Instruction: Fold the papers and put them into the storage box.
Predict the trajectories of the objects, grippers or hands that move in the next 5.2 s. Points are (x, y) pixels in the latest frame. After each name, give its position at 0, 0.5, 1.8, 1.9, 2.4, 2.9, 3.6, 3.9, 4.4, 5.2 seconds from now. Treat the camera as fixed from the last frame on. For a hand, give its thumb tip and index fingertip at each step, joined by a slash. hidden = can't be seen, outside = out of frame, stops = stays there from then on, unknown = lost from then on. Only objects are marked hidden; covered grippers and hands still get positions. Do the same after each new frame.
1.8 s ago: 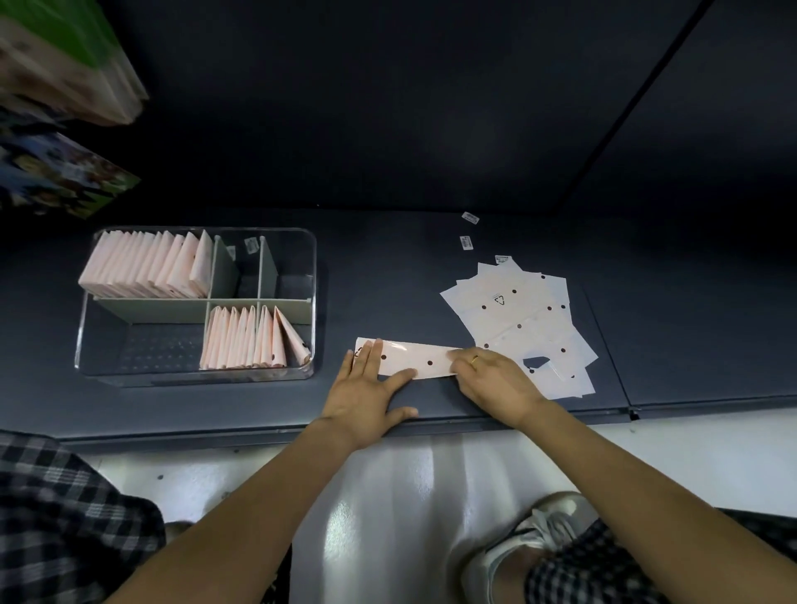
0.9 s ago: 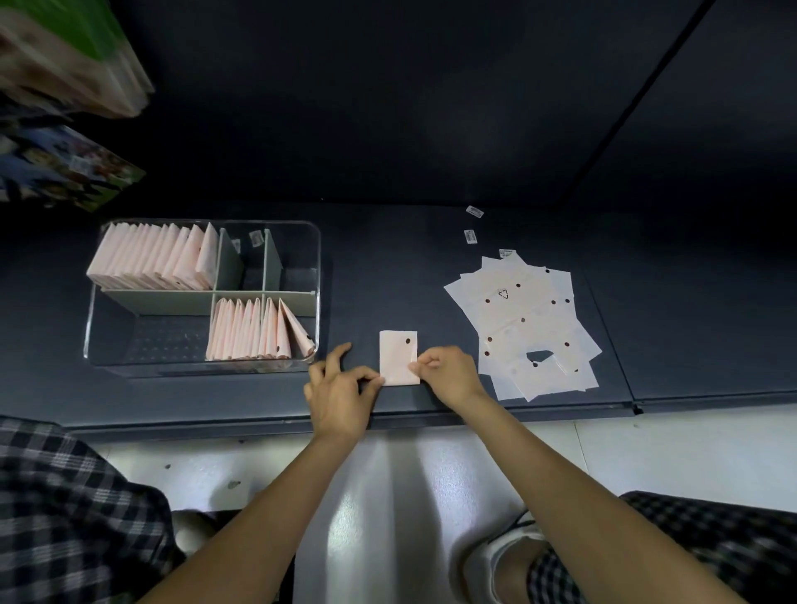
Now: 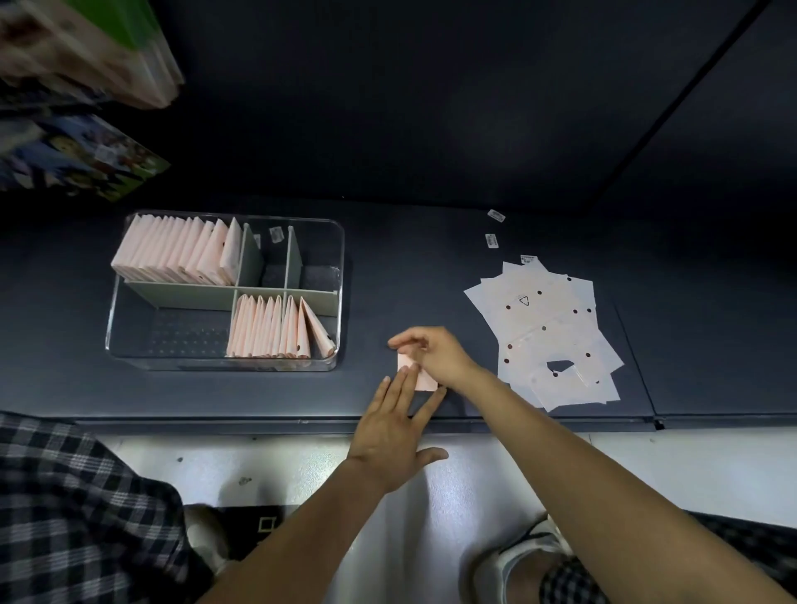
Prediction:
pink dotted paper bag: (417, 369) (420, 392) (307, 336) (308, 338) (314, 332) (320, 326) stops
pink dotted paper bag: (542, 326) (542, 326) (542, 326) (542, 326) (542, 326) (535, 330) (423, 372) (422, 364) (416, 362) (414, 363)
left hand: (449, 442)/(444, 379) (403, 444)/(405, 398) (291, 328)/(295, 316) (297, 335)/(306, 306) (333, 348)/(338, 336) (386, 420)/(400, 393) (395, 394)/(385, 413) (378, 367)/(389, 361) (402, 427)/(400, 372) (393, 414)/(388, 371)
right hand: (409, 351)/(391, 346) (417, 376)/(418, 368) (318, 323)/(315, 336) (309, 329)/(307, 338) (533, 395)/(554, 379) (541, 380)/(538, 382) (450, 438)/(444, 399) (469, 372)/(474, 379) (453, 351)/(481, 357) (472, 423)/(458, 402)

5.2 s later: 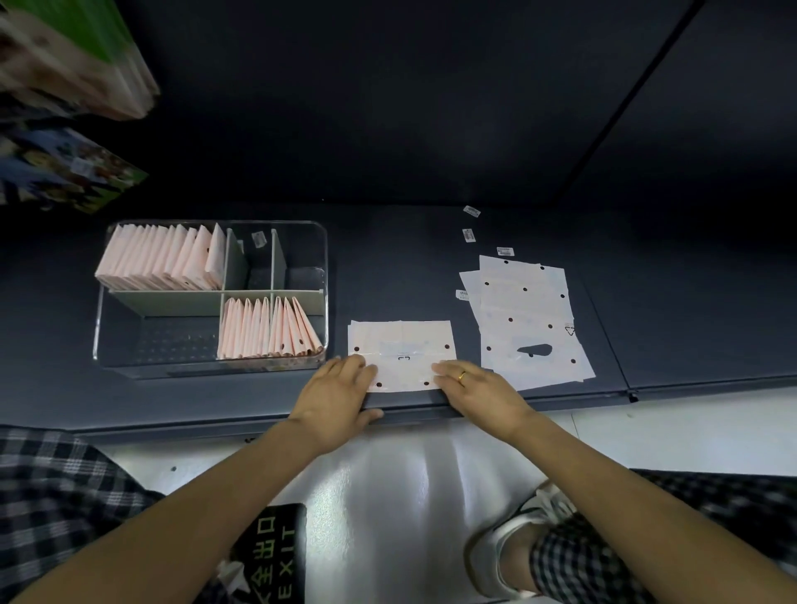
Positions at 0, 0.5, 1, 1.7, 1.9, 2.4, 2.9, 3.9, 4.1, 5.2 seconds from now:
pink dotted paper bag: (402, 356) (402, 354) (410, 354) (398, 356) (397, 354) (398, 356) (403, 364) (409, 355) (410, 356) (414, 391)
left hand: (385, 405)/(377, 364) (341, 389)/(375, 368) (377, 365)/(379, 333) (407, 416)/(401, 358) (406, 418)/(401, 362) (407, 416)/(405, 359) (391, 405)/(387, 380) (424, 408)/(412, 355) (429, 423)/(423, 366) (366, 433)/(386, 398)
right hand: (461, 409)/(446, 390) (435, 401)/(439, 381) (444, 349)/(458, 355) (442, 330)/(456, 332) (400, 366)/(394, 341) (446, 366)/(440, 341) (407, 409)/(406, 404) (419, 359)/(424, 371) (427, 340)/(431, 350) (408, 372)/(412, 366)

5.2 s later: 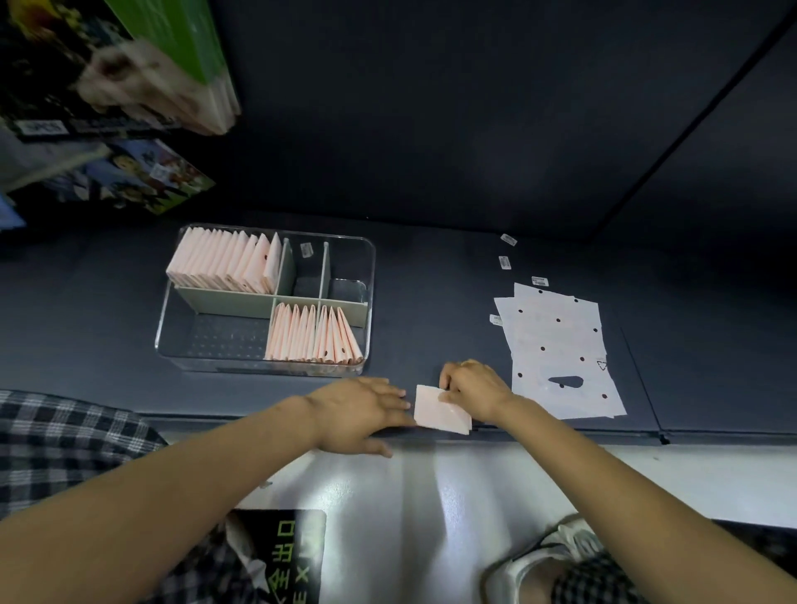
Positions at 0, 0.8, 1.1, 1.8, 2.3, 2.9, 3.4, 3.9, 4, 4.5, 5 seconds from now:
pink dotted paper bag: (442, 410) (363, 320) (355, 329) (339, 343) (351, 336) stops
pink dotted paper bag: (560, 350) (560, 350) (560, 350) (560, 350) (561, 349) (514, 367) (486, 387) (479, 355) (478, 354) (478, 357) (495, 363)
pink dotted paper bag: hidden hidden hidden hidden hidden (463, 365) (444, 407) (461, 396) (459, 395) stops
left hand: (398, 445)/(418, 413) (353, 376)/(338, 349) (346, 375)/(337, 348) (350, 363)/(346, 312) (418, 409)/(415, 388) (441, 424)/(451, 370) (420, 439)/(425, 434) (431, 441)/(439, 388) (434, 436)/(437, 387) (441, 403)/(441, 385) (456, 372)/(471, 347)
right hand: (439, 390)/(442, 384) (367, 317)/(371, 315) (354, 323)/(360, 317) (349, 337)/(339, 348) (528, 418)/(548, 405) (464, 393)/(467, 396) (457, 439)/(463, 386) (468, 378)/(462, 336) (462, 392)/(463, 341) (502, 417)/(504, 418) (531, 354)/(528, 367)

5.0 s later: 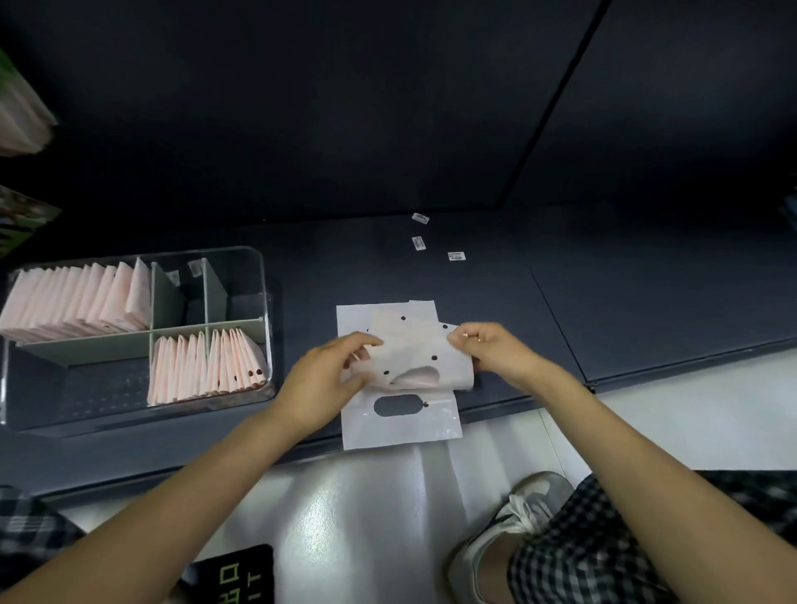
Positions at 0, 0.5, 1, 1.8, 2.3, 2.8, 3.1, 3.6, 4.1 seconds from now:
pink dotted paper bag: (416, 352) (417, 349) (418, 348) (418, 352) (421, 354) (427, 345) (425, 339) stops
left hand: (370, 373)/(380, 344) (396, 405)/(394, 353) (405, 416)/(412, 368) (368, 382)/(365, 360) (376, 373)/(373, 330) (383, 355)/(385, 360) (376, 339)/(372, 316) (423, 389)/(420, 341) (427, 389)/(423, 343)
right hand: (447, 337)/(445, 351) (458, 320)/(455, 329) (447, 347)/(441, 331) (457, 407)/(455, 395) (469, 420)/(462, 396) (459, 371)/(465, 369) (463, 339)/(476, 353) (460, 335)/(469, 344) (480, 378)/(464, 356)

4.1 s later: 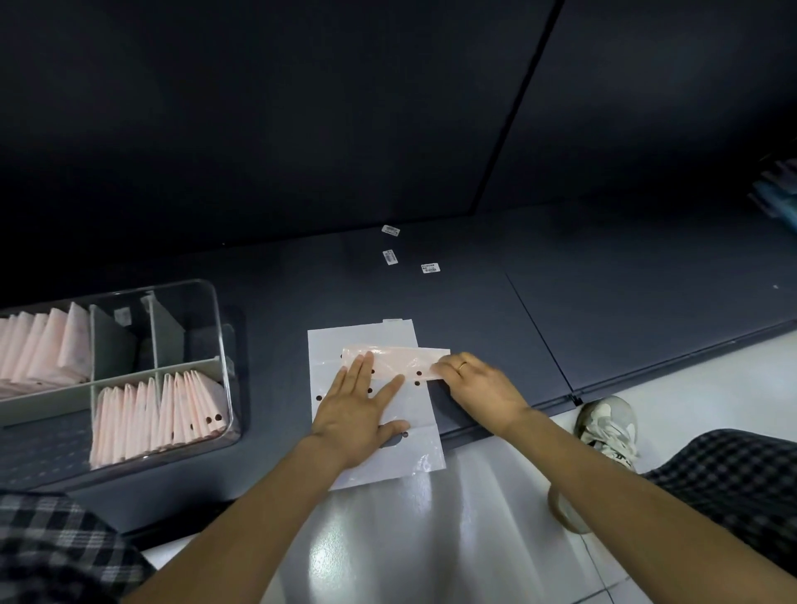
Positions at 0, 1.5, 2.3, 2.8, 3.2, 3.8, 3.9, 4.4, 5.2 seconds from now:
pink dotted paper bag: (395, 365) (392, 363) (389, 372) (361, 370) (264, 413) (211, 388) (209, 386) (207, 393) (211, 396)
pink dotted paper bag: (374, 401) (374, 401) (374, 401) (374, 401) (374, 401) (374, 401) (374, 401) (374, 401) (356, 405)
left hand: (406, 416)/(399, 365) (417, 426)/(400, 369) (416, 412)/(405, 381) (338, 377)/(339, 376) (233, 409)/(221, 373) (218, 461)/(201, 421) (212, 456)/(206, 416) (205, 455)/(206, 408) (250, 430)/(263, 398)
right hand: (463, 396)/(444, 375) (403, 360)/(409, 371) (377, 351)/(376, 344) (376, 357)/(381, 340) (269, 409)/(284, 433) (208, 385)/(222, 384) (209, 382)/(220, 380) (212, 397)/(224, 401) (377, 537)/(365, 451)

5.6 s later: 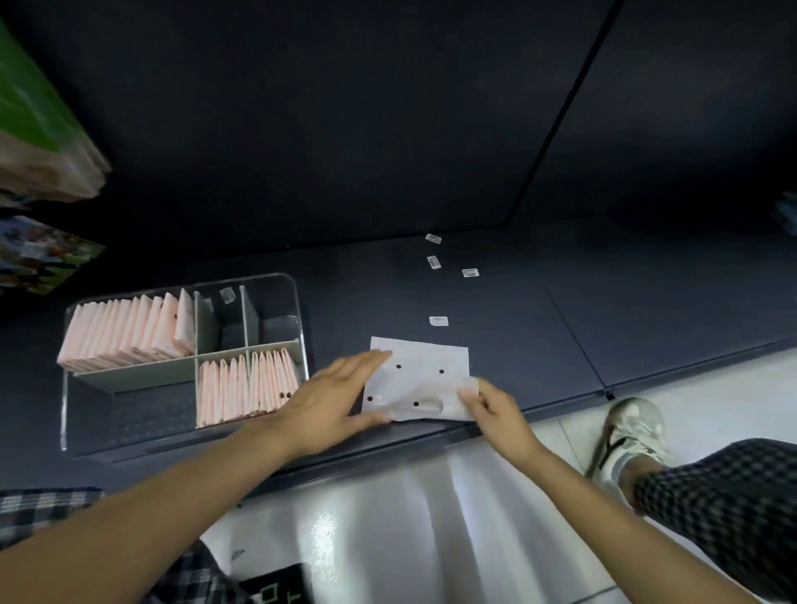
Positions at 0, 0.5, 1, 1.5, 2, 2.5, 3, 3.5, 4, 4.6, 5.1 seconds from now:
pink dotted paper bag: (418, 380) (423, 369) (421, 371) (423, 372) (422, 373) (425, 359) (427, 359) (421, 358) (424, 360) (422, 372) (424, 367)
left hand: (392, 411)/(390, 345) (412, 433)/(411, 375) (414, 447)/(419, 392) (392, 443)/(395, 389) (396, 421)/(390, 382) (396, 377)/(391, 358) (429, 397)/(416, 352) (432, 400)/(432, 355) (432, 399)/(433, 355) (406, 412)/(413, 395) (408, 379)/(401, 381)
right hand: (461, 390)/(457, 400) (456, 352)/(465, 364) (466, 355)/(475, 350) (470, 434)/(470, 406) (494, 425)/(484, 416) (479, 370)/(484, 371) (473, 343)/(472, 351) (446, 344)/(436, 329) (462, 378)/(464, 349) (428, 408)/(425, 404) (432, 380)/(435, 374)

